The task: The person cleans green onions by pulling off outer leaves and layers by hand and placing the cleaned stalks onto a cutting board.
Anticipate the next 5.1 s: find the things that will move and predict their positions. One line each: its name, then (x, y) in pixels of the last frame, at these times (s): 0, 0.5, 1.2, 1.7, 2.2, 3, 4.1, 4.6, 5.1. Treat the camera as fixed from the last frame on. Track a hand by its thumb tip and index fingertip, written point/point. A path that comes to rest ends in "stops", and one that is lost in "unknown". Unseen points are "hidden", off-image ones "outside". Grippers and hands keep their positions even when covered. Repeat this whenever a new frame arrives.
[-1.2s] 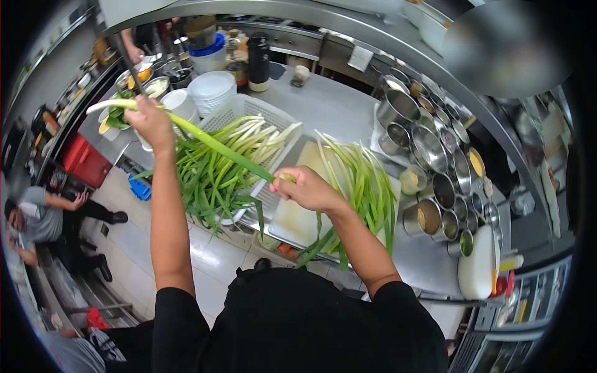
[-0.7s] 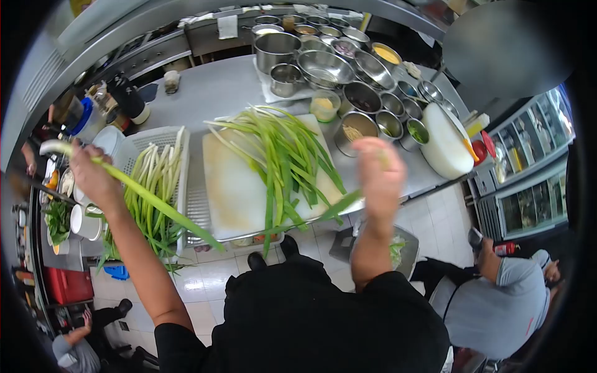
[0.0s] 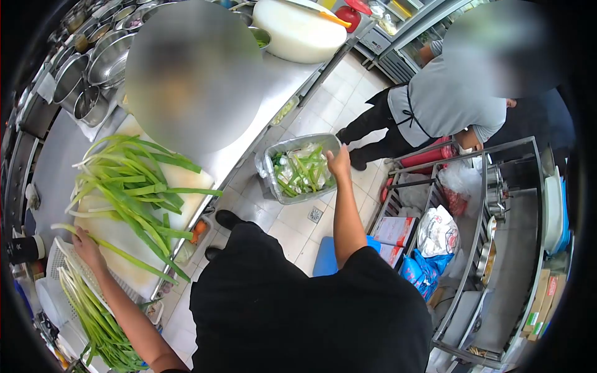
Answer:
long green onion: (117, 250) (112, 238) (84, 275) hidden hidden hidden hidden hidden hidden
small bunch of green onions: hidden hidden hidden (85, 322) (87, 312) (58, 331) (74, 341) (74, 347) (74, 355)
left hand: (77, 228)/(84, 230) (98, 217)/(97, 218) (73, 283)/(71, 282) outside outside outside (68, 350)/(62, 342) unknown
right hand: (330, 148)/(344, 139) (300, 92)/(297, 87) (68, 272)/(64, 263) (78, 318)/(82, 311) (76, 310)/(78, 304) unknown

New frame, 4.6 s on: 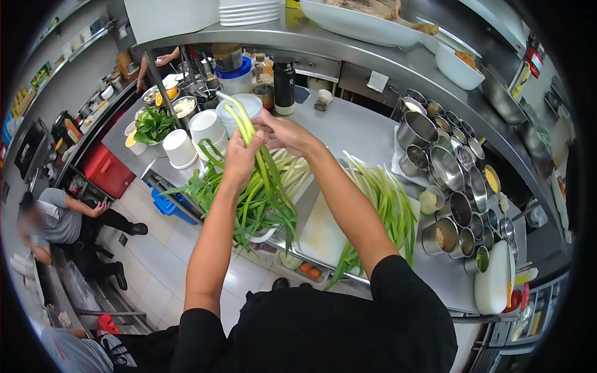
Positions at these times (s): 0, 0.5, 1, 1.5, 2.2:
small bunch of green onions: (261, 159) (259, 157) (249, 156) (259, 156) (239, 169)
left hand: (263, 134)/(261, 131) (245, 119)/(246, 122) (221, 121)/(224, 122) (225, 122)/(233, 119) (190, 130)/(206, 131)
right hand: (261, 118)/(251, 133) (275, 163)/(277, 168) (301, 171)/(301, 179) (328, 180)/(321, 190) (310, 203)/(305, 211)

